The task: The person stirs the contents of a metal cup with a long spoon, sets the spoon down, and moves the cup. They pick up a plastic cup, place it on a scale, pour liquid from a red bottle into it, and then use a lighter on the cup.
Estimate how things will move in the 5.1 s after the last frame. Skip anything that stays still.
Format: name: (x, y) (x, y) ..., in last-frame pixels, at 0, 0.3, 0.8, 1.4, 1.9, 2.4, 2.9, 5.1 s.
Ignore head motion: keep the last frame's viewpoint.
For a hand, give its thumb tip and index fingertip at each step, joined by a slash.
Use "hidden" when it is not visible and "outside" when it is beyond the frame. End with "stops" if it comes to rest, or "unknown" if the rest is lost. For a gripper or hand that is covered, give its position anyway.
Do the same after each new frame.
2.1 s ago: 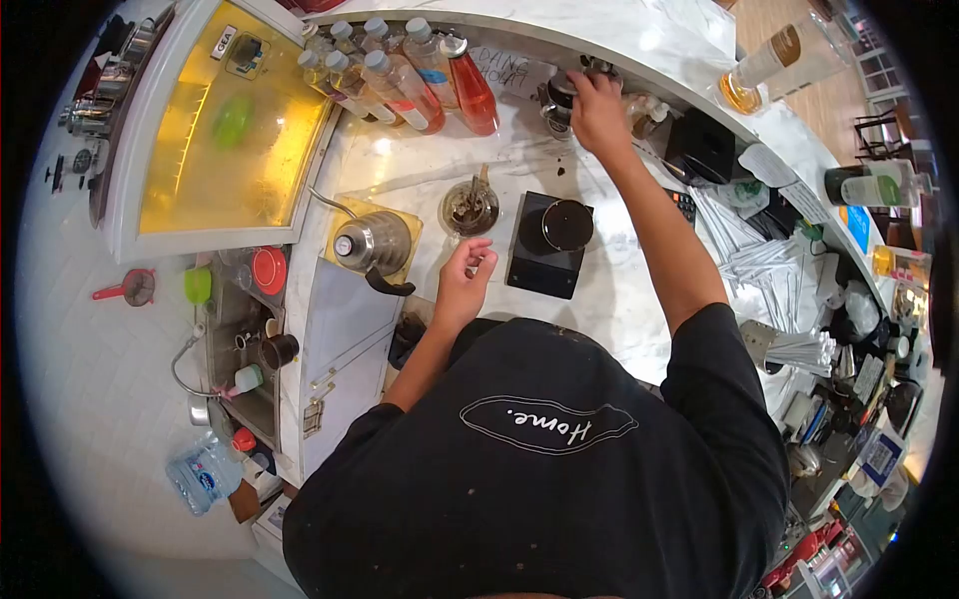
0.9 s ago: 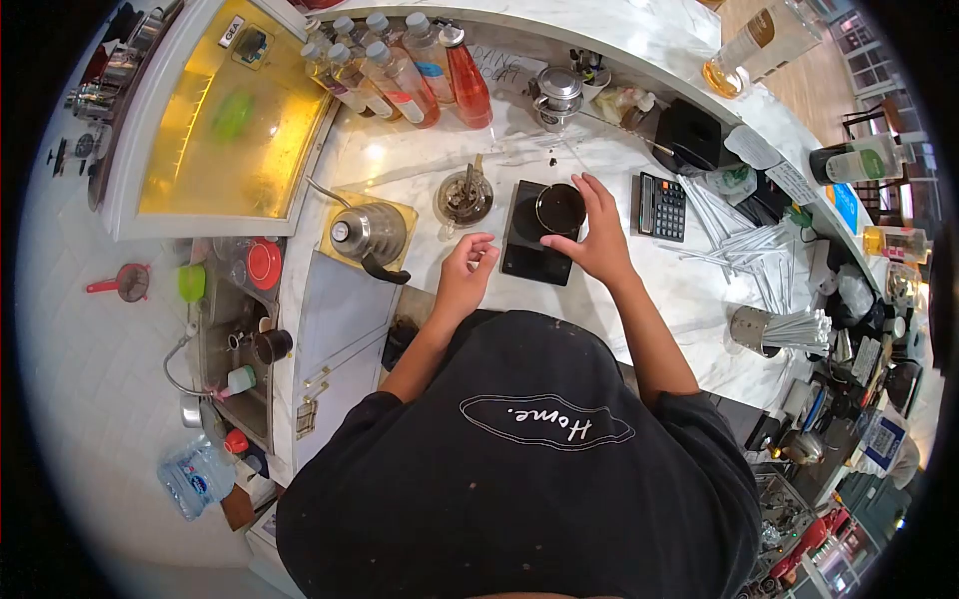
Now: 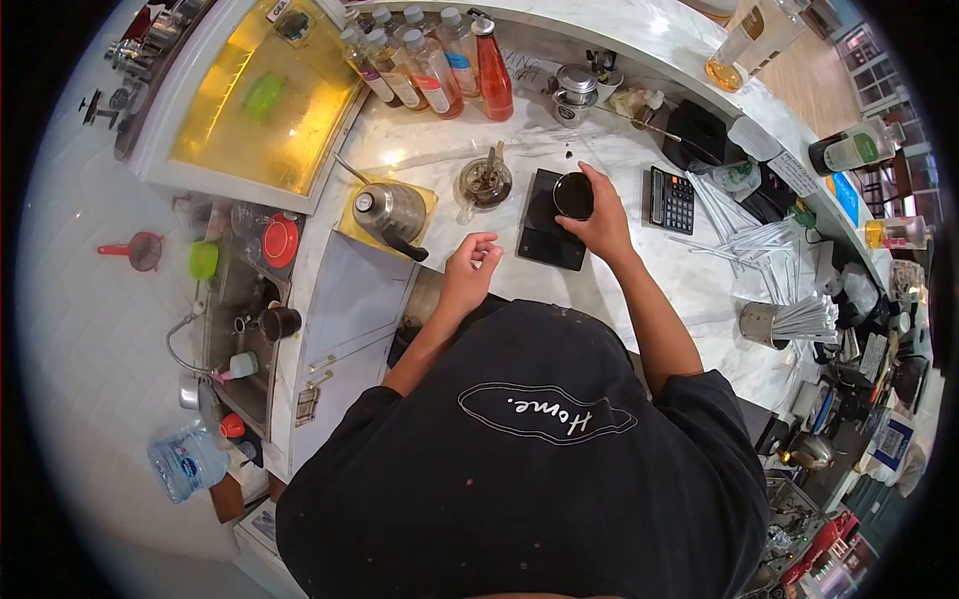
dark metal cup: (572, 196) (562, 203) (475, 246) (325, 316) (279, 326) (270, 305) (275, 294) (276, 296)
left hand: (499, 246)/(494, 234) (489, 266)/(485, 254) (420, 302)/(417, 291) (321, 353)/(319, 344) (280, 377)/(279, 369) (276, 393)/(274, 387) (270, 380)/(270, 376) unknown
right hand: (562, 216)/(581, 159) (550, 225)/(567, 162) (465, 278)/(455, 200) (327, 343)/(291, 288) (282, 349)/(249, 307) (272, 323)/(244, 291) (279, 310)/(251, 286) (280, 311)/(251, 289)

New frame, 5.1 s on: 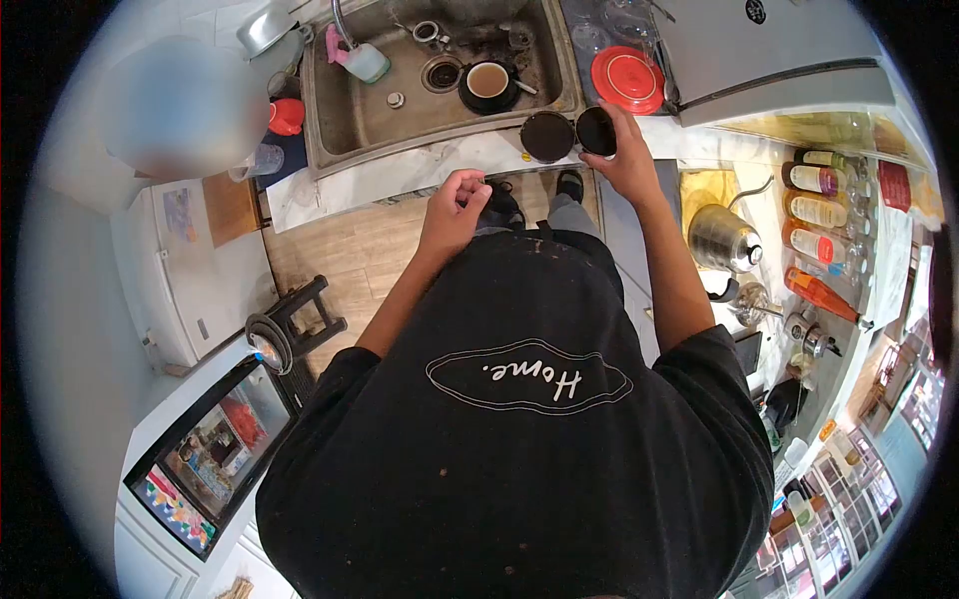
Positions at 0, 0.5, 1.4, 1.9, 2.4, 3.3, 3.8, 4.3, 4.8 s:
right hand: (586, 152)/(601, 97) (586, 150)/(603, 94) (583, 151)/(620, 99) (585, 179)/(645, 150) (576, 250)/(601, 214) (562, 258)/(565, 239) (405, 215)/(408, 195) (311, 209)/(314, 186) (316, 202)/(322, 182)

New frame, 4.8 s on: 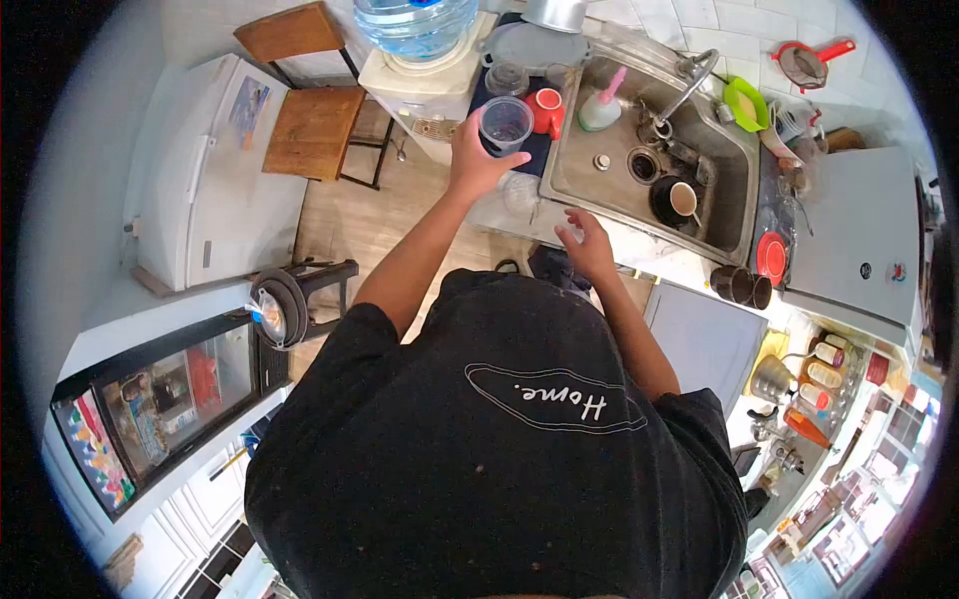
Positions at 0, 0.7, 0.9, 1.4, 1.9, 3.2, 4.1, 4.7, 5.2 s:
clear plastic cup: (505, 126) (522, 195) (571, 240) (690, 386) (711, 457) (732, 505) (708, 519) stops
left hand: (522, 147)/(485, 105) (539, 220)/(520, 166) (582, 270)/(581, 211) (687, 419)/(719, 380) (704, 483)/(736, 456) (727, 514)/(749, 505) (707, 518)/(727, 519) (733, 459)/(745, 445) (728, 457)/(735, 445)
right hand: (558, 226)/(567, 208) (629, 245)/(639, 234) (656, 285)/(666, 275) (691, 435)/(696, 431) (675, 490)/(678, 487) (692, 518)/(688, 534) (693, 519)/(696, 521) (706, 492)/(705, 491) (710, 481)/(708, 479)

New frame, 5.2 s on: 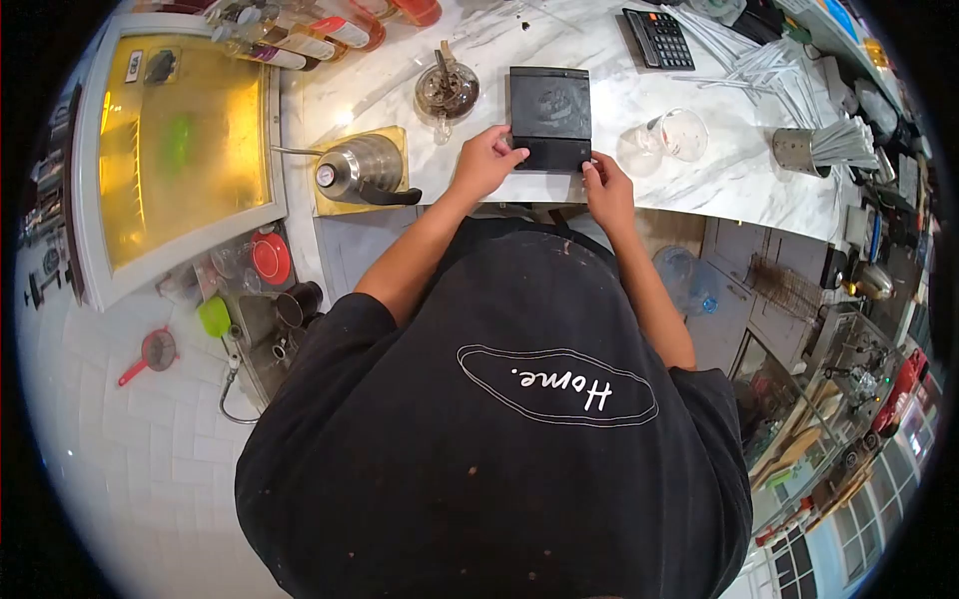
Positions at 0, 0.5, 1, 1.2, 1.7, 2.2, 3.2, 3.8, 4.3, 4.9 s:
clear plastic cup: (676, 136) (676, 136) (676, 136) (676, 136) (679, 135) (655, 136) (551, 107) stops
left hand: (526, 149)/(508, 126) (527, 159)/(512, 151) (502, 143)/(494, 131) (502, 156)/(500, 143) (507, 155)/(506, 133) (506, 154)/(506, 128) (487, 158)/(482, 135) stops
right hand: (585, 161)/(588, 153) (583, 176)/(587, 164) (591, 177)/(599, 175) (638, 188)/(645, 195) (660, 139)/(708, 112) (629, 141)/(683, 107) (523, 135)/(550, 56) (609, 129)/(645, 94) (613, 113)/(632, 86) (623, 92)/(628, 67)

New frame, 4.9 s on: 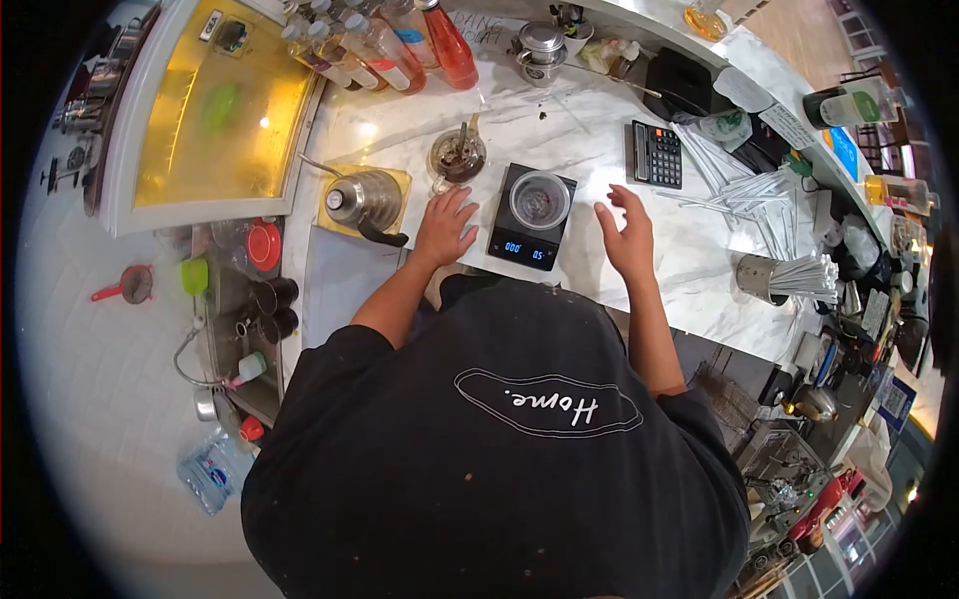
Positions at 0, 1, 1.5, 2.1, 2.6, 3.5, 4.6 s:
red syrup bottle with pourer: (450, 46) (441, 42) (455, 54) (548, 82) (683, 237) (634, 242) (633, 241)
left hand: (476, 225)/(476, 202) (440, 251)/(432, 235) (440, 251)/(430, 234) (448, 247)/(438, 225) (476, 240)/(466, 215) (489, 218)/(481, 199) (489, 219)/(482, 199)
right hand: (599, 203)/(612, 181) (426, 27)/outside (443, 43)/(452, 38) (550, 69)/(557, 49) (698, 234)/(715, 218) (630, 237)/(639, 223) (638, 237)/(684, 231)

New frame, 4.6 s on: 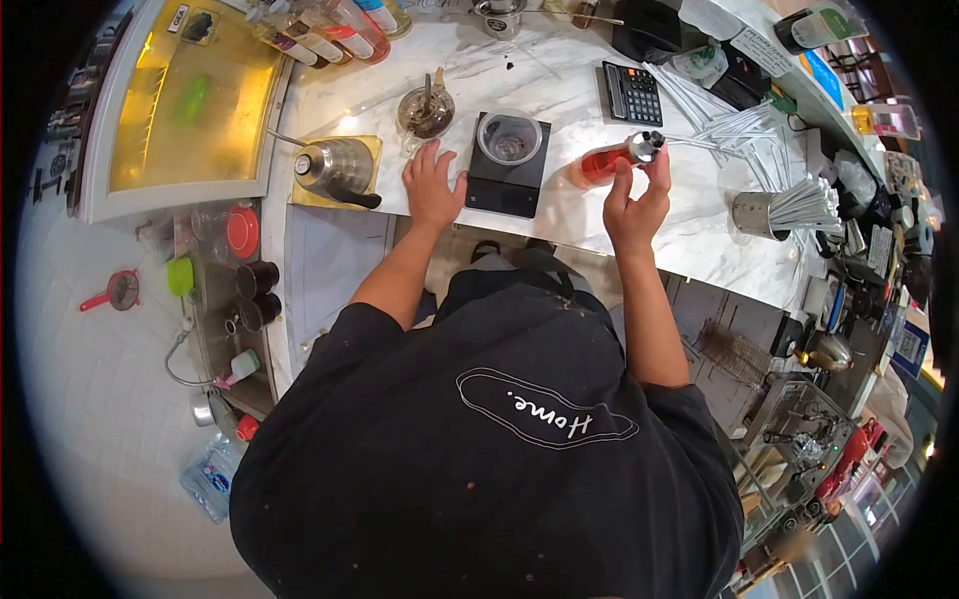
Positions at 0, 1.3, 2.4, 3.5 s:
red syrup bottle with pourer: (613, 162) (611, 166) (563, 212) (545, 153)
right hand: (617, 156)/(665, 139) (606, 147)/(666, 156) (544, 178)/(519, 127) (549, 147)/(500, 112)

